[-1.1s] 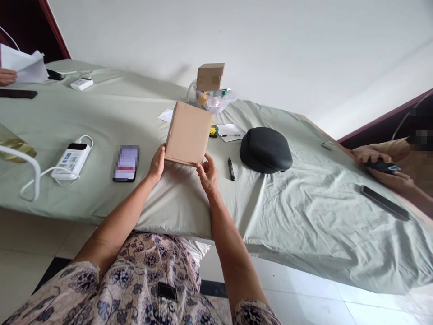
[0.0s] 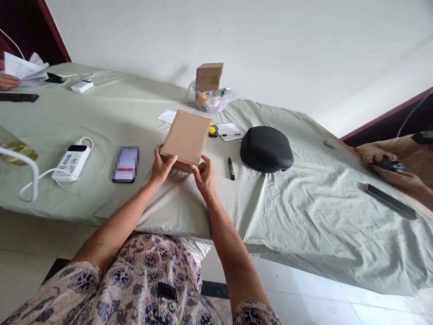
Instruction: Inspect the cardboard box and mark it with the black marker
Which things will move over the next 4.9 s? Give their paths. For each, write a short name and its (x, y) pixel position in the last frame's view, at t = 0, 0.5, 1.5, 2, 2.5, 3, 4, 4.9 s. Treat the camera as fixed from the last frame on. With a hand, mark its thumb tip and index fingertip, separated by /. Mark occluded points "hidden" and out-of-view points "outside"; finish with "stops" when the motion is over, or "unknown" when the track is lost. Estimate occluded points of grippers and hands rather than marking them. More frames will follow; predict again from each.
brown cardboard box: (186, 140) (187, 149) (195, 153) (194, 152) (186, 147) (186, 146) (186, 145) (184, 149)
left hand: (177, 156)/(164, 145) (173, 156)/(166, 140) (187, 174)/(179, 149) (178, 160)/(178, 148) (163, 150)/(162, 147) (170, 160)/(160, 149) (166, 157)/(156, 141) (171, 154)/(155, 144)
right hand: (191, 164)/(198, 156) (179, 173)/(179, 170) (201, 160)/(202, 159) (222, 157)/(221, 157) (205, 161)/(211, 154) (198, 169)/(202, 165) (204, 163)/(207, 154) (199, 161)/(207, 165)

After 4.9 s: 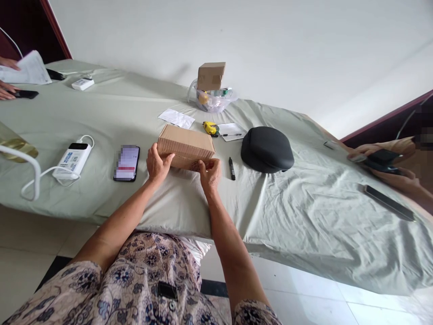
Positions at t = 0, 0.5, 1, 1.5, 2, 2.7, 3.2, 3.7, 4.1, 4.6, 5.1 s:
left hand: (172, 153)/(156, 143) (179, 158)/(149, 139) (181, 158)/(163, 140) (178, 153)/(167, 140) (176, 152)/(168, 140) (170, 150)/(166, 139) (166, 148)/(164, 137) (171, 151)/(170, 136) (166, 148)/(168, 134) (186, 163)/(171, 137) (180, 155)/(169, 133)
right hand: (200, 160)/(208, 165) (192, 164)/(200, 168) (184, 168)/(192, 172) (173, 172)/(179, 176) (173, 171)/(181, 174) (202, 159)/(211, 159) (209, 159)/(206, 159) (207, 160)/(206, 160) (191, 166)/(203, 151) (187, 166)/(210, 150) (202, 162)/(205, 151)

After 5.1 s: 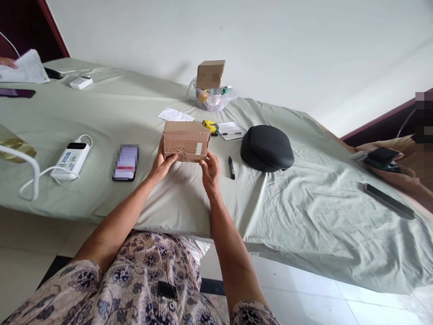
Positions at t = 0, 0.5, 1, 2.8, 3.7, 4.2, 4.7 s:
black marker: (231, 168) (231, 168) (231, 168) (196, 172) (184, 176) (222, 161) (215, 168)
left hand: (179, 154)/(168, 132) (177, 153)/(169, 132) (175, 152)/(172, 135) (173, 153)/(170, 140) (153, 144)/(169, 144) (158, 144)/(170, 145) (164, 146)/(166, 145)
right hand: (201, 162)/(204, 150) (200, 162)/(203, 154) (200, 162)/(204, 156) (191, 174)/(190, 167) (179, 174)/(176, 171) (218, 160)/(220, 151) (205, 168)/(214, 162)

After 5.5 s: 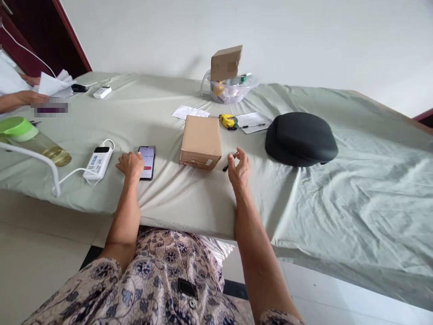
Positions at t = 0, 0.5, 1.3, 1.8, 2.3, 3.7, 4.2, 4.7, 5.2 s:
smartphone with lit screen: (145, 162) (153, 165) (157, 169) (174, 163) (186, 167) (147, 159) stops
left hand: (137, 154)/(135, 157) (143, 155)/(146, 157) (152, 158)/(152, 161) (166, 152)/(162, 154) (178, 159)/(173, 160) (143, 148)/(139, 141) (191, 147)/(184, 134) (189, 152)/(184, 147) (185, 164)/(182, 154)
right hand: (229, 155)/(234, 149) (214, 160)/(213, 149) (228, 155)/(235, 146) (198, 172)/(194, 167) (186, 197)/(187, 190) (230, 149)/(227, 151) (215, 157)/(218, 144) (217, 156)/(219, 150) (212, 167)/(216, 155)

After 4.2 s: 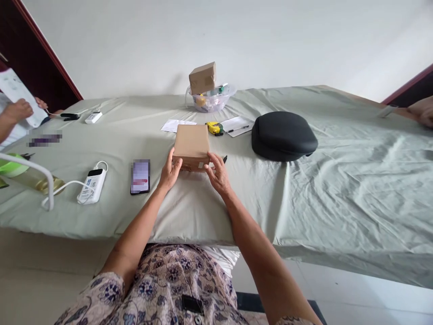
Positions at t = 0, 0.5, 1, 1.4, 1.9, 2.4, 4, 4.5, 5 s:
brown cardboard box: (191, 147) (191, 152) (191, 151) (192, 150) (191, 150) (192, 151) (189, 154) (191, 154) (196, 158)
left hand: (180, 158)/(173, 147) (179, 163)/(174, 160) (179, 175)/(175, 166) (182, 175)/(177, 168) (184, 175)/(177, 167) (188, 173)/(173, 162) (178, 163)/(159, 159) (180, 164)/(163, 154) (176, 165)/(170, 151)
right hand: (205, 165)/(206, 152) (206, 164)/(208, 157) (205, 174)/(207, 162) (203, 174)/(209, 166) (197, 176)/(205, 169) (195, 173)/(206, 164) (188, 178)/(190, 169) (186, 181)/(191, 169) (221, 159)/(229, 152)

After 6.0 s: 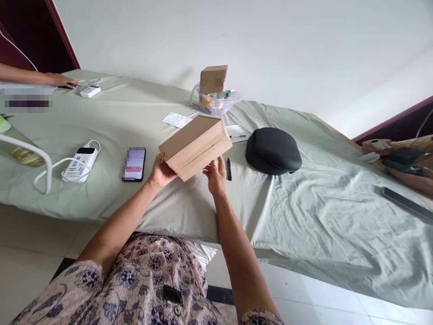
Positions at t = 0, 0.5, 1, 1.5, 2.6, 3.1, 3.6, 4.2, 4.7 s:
brown cardboard box: (196, 147) (189, 145) (193, 149) (192, 155) (185, 154) (193, 153) (192, 152) (190, 150) (190, 146)
left hand: (164, 150)/(175, 150) (163, 149)/(172, 147) (164, 149)/(173, 150) (160, 144)/(175, 148) (170, 153)/(156, 139) (188, 170)/(186, 157) (182, 164)/(185, 156) (176, 158)/(178, 151) (169, 153)/(171, 147)
right hand: (213, 160)/(213, 154) (181, 178)/(187, 162) (196, 167)/(202, 158) (218, 160)/(216, 163) (197, 170)/(197, 160) (195, 167)/(192, 162) (214, 160)/(211, 157) (209, 161)/(207, 163) (214, 160)/(210, 159)

